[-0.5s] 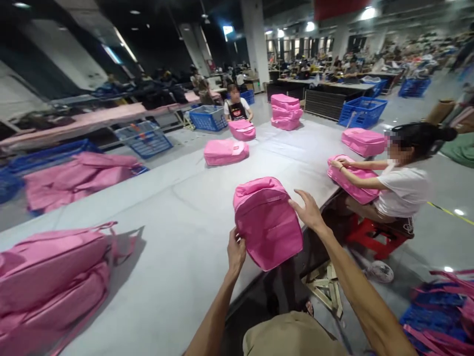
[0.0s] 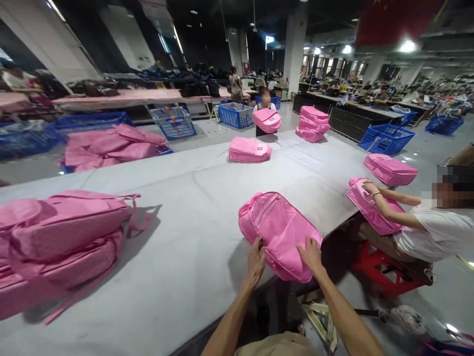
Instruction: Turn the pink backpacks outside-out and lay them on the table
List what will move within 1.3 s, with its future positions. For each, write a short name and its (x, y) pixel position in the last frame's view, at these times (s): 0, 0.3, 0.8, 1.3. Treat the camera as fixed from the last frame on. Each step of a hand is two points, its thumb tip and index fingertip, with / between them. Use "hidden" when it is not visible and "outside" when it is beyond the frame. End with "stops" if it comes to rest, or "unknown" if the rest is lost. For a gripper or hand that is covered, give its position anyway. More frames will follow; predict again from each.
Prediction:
pink backpack with checkered lining: (281, 235) (287, 233) (304, 256) (291, 253)
left hand: (265, 248)/(266, 242) (270, 243)/(272, 234) (270, 255)/(269, 250) (267, 252)/(263, 251)
right hand: (299, 245)/(305, 238) (295, 259)/(305, 253) (347, 241)/(333, 235) (298, 234)/(307, 235)

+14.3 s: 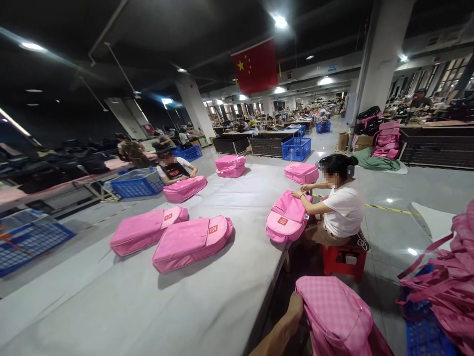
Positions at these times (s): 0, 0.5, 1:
pink backpack with checkered lining: (339, 316) (340, 341) outside
left hand: (310, 292)/(308, 296) (306, 331)/(304, 311) (326, 353)/(324, 332)

